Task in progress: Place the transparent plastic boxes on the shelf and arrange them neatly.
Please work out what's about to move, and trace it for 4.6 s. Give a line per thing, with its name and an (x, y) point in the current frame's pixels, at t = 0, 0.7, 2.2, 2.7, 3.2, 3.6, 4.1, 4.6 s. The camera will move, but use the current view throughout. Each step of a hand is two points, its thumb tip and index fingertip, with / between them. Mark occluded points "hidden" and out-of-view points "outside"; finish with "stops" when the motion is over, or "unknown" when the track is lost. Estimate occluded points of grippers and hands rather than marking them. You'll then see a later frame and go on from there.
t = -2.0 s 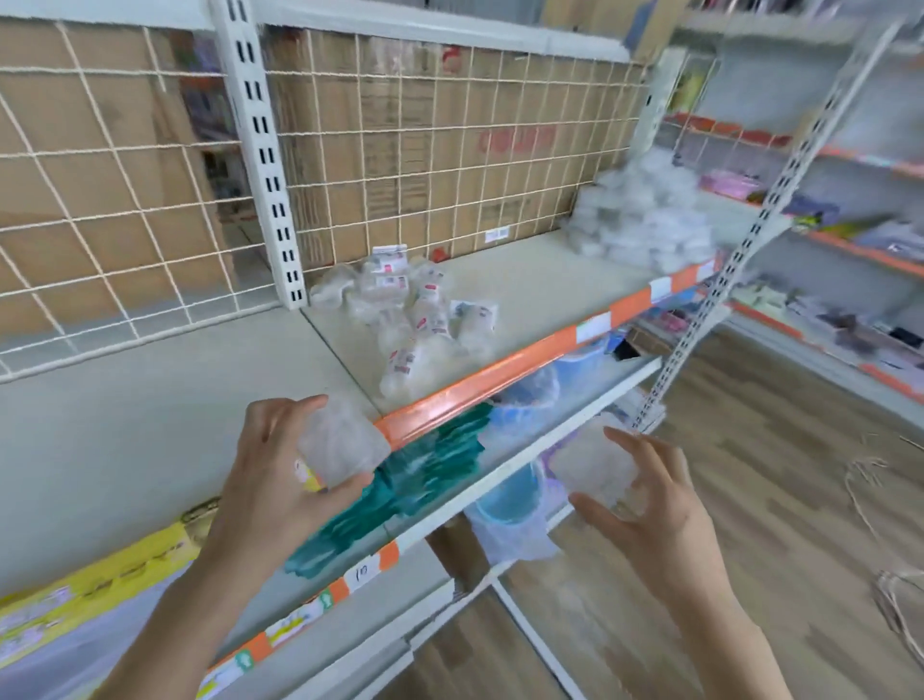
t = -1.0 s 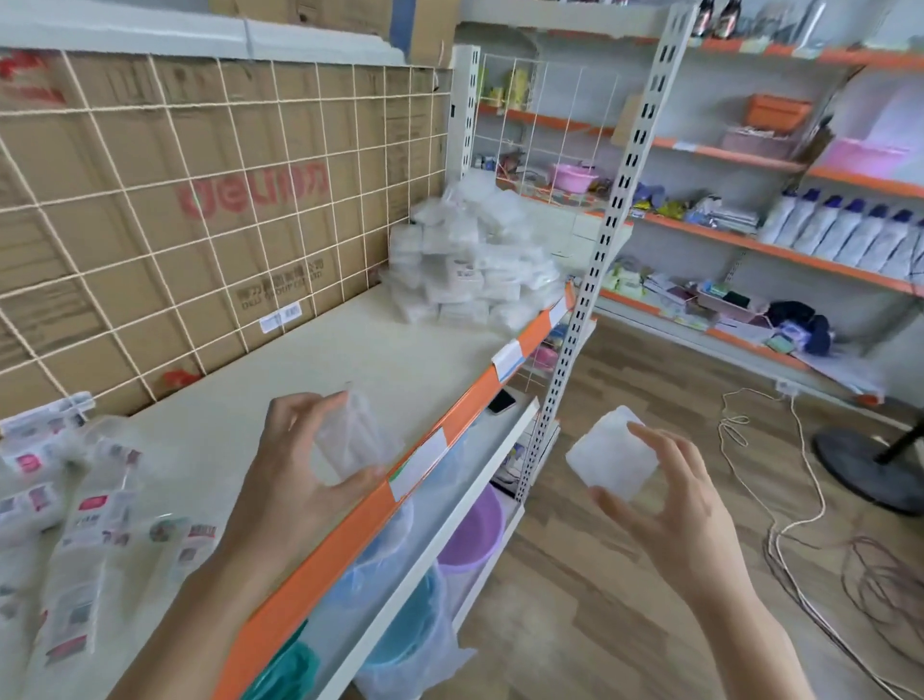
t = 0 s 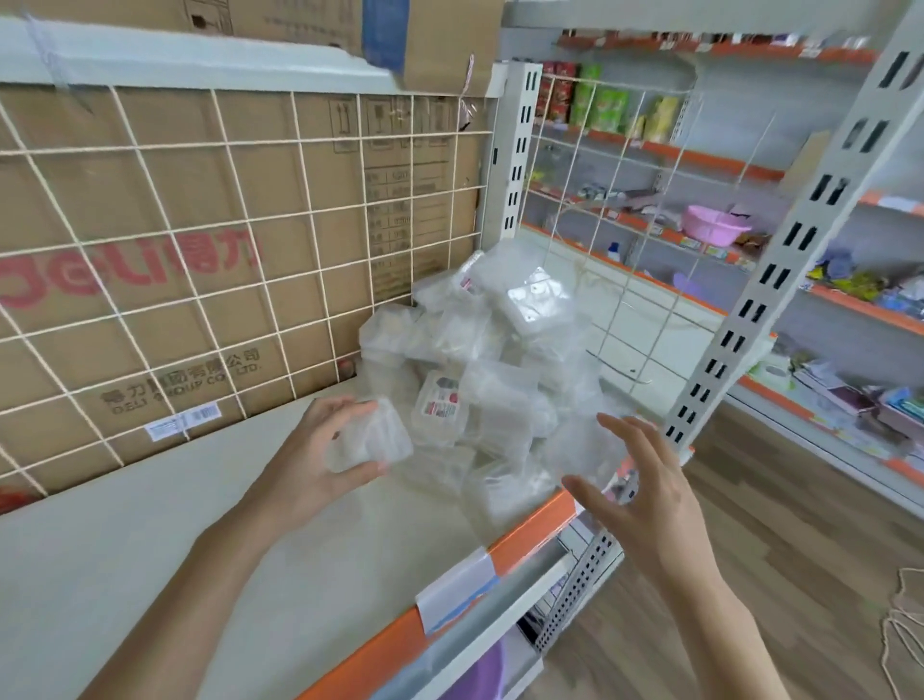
clear plastic box: (370, 436) (378, 378) hidden hidden hidden hidden hidden hidden
clear plastic box: (585, 452) (512, 361) hidden hidden hidden hidden hidden hidden
left hand: (385, 467)/(389, 401) (405, 413)/(416, 367) outside unknown
right hand: (561, 480)/(592, 416) (493, 367)/(511, 350) outside/(288, 670) unknown

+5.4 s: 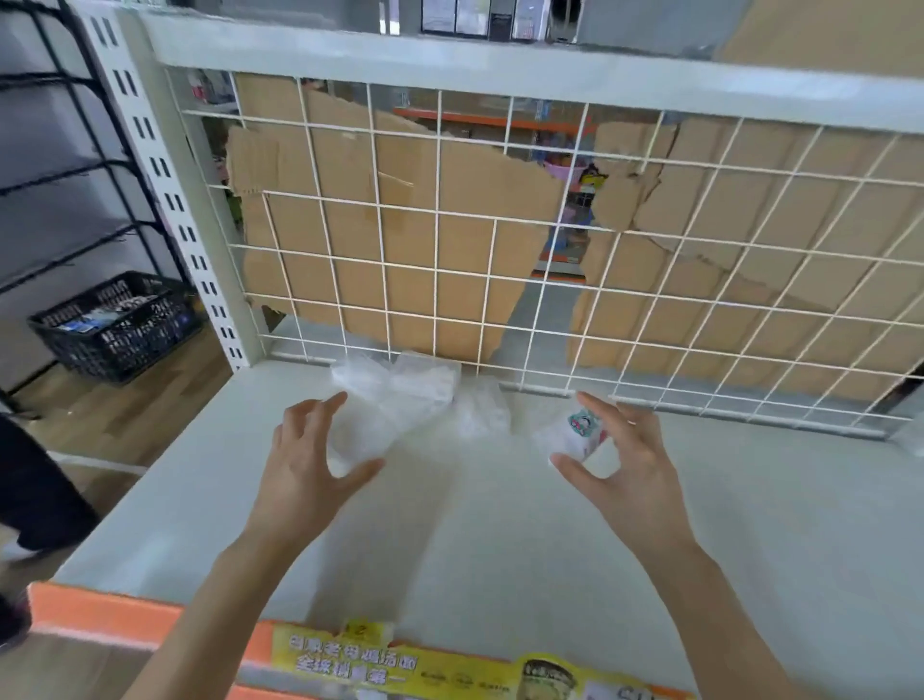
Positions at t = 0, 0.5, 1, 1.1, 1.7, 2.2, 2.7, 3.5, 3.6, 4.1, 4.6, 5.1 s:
clear plastic box: (360, 432) (595, 467) outside outside outside outside outside outside outside outside outside outside
clear plastic box with colored label: (572, 434) outside outside hidden outside outside outside outside outside outside stops
left hand: (377, 467)/(344, 399) (638, 536)/(596, 408) outside outside outside outside outside outside outside outside outside outside
right hand: (553, 459)/(575, 394) (912, 598)/outside unknown

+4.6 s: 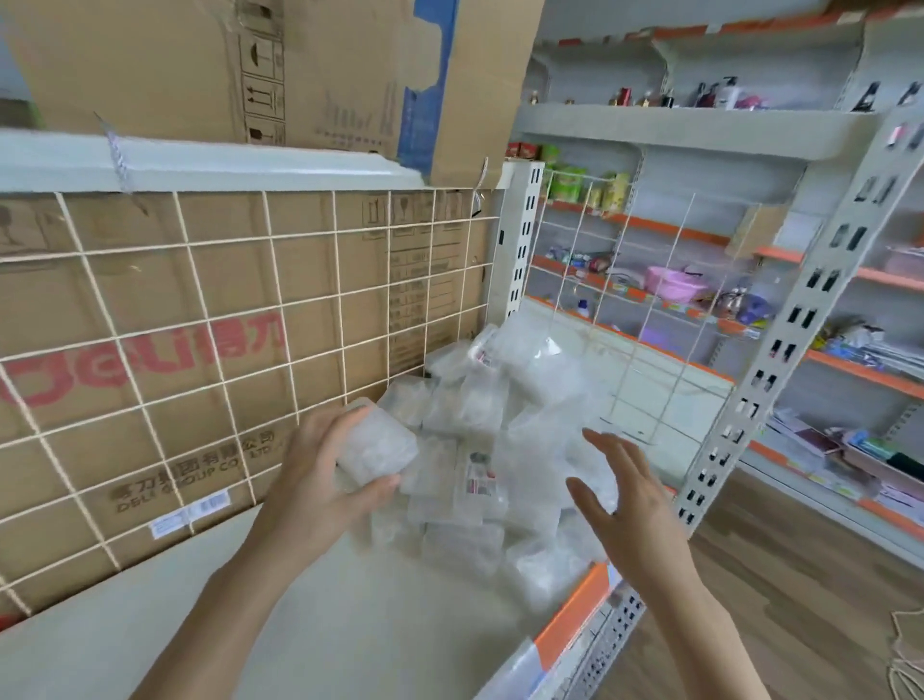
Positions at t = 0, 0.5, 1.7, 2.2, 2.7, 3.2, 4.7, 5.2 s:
clear plastic box: (375, 445) (439, 387) hidden hidden hidden hidden hidden hidden
left hand: (400, 483)/(377, 404) (450, 403)/(431, 363) outside unknown
right hand: (570, 479)/(581, 430) (552, 409)/(560, 377) outside/(383, 647) outside unknown

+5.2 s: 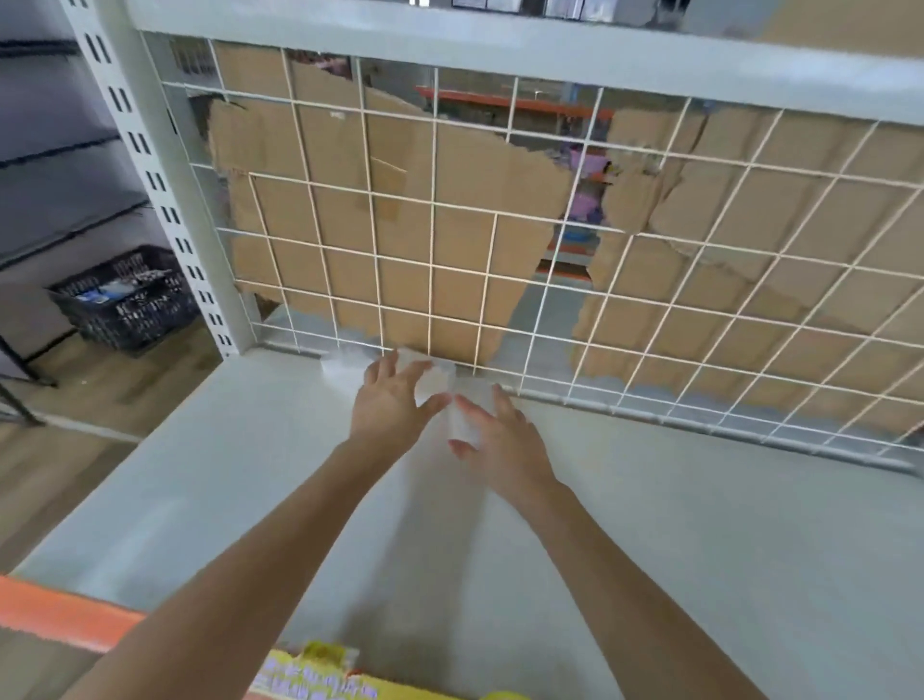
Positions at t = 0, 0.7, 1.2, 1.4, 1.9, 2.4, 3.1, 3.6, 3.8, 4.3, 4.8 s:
clear plastic box: (426, 378) (430, 419) (693, 629) outside outside outside outside outside outside outside outside
clear plastic box: (472, 410) (597, 514) outside hidden hidden hidden hidden hidden hidden outside outside
left hand: (446, 390)/(425, 354) (437, 452)/(423, 377) (702, 678)/(684, 549) outside outside outside outside outside outside outside outside
right hand: (452, 434)/(458, 387) (588, 533)/(597, 476) outside outside unknown

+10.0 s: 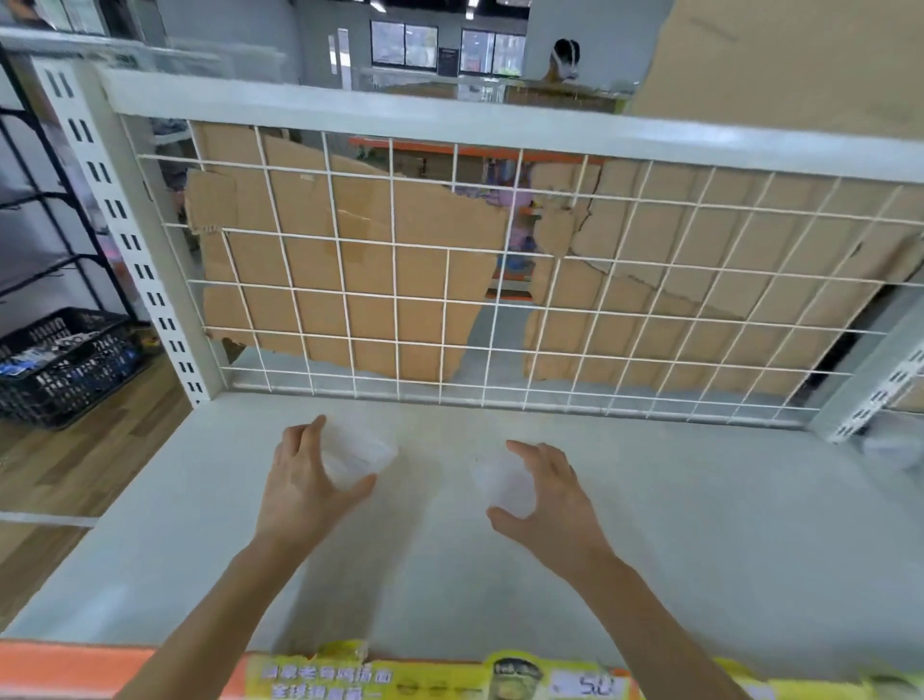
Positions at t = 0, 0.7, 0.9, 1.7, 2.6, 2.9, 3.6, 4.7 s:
clear plastic box: (357, 450) outside outside outside outside outside outside outside
clear plastic box: (505, 482) outside outside hidden outside outside outside outside
left hand: (370, 476)/(322, 415) outside/(862, 681) outside outside outside outside outside outside
right hand: (485, 509)/(505, 435) outside outside outside outside outside outside outside

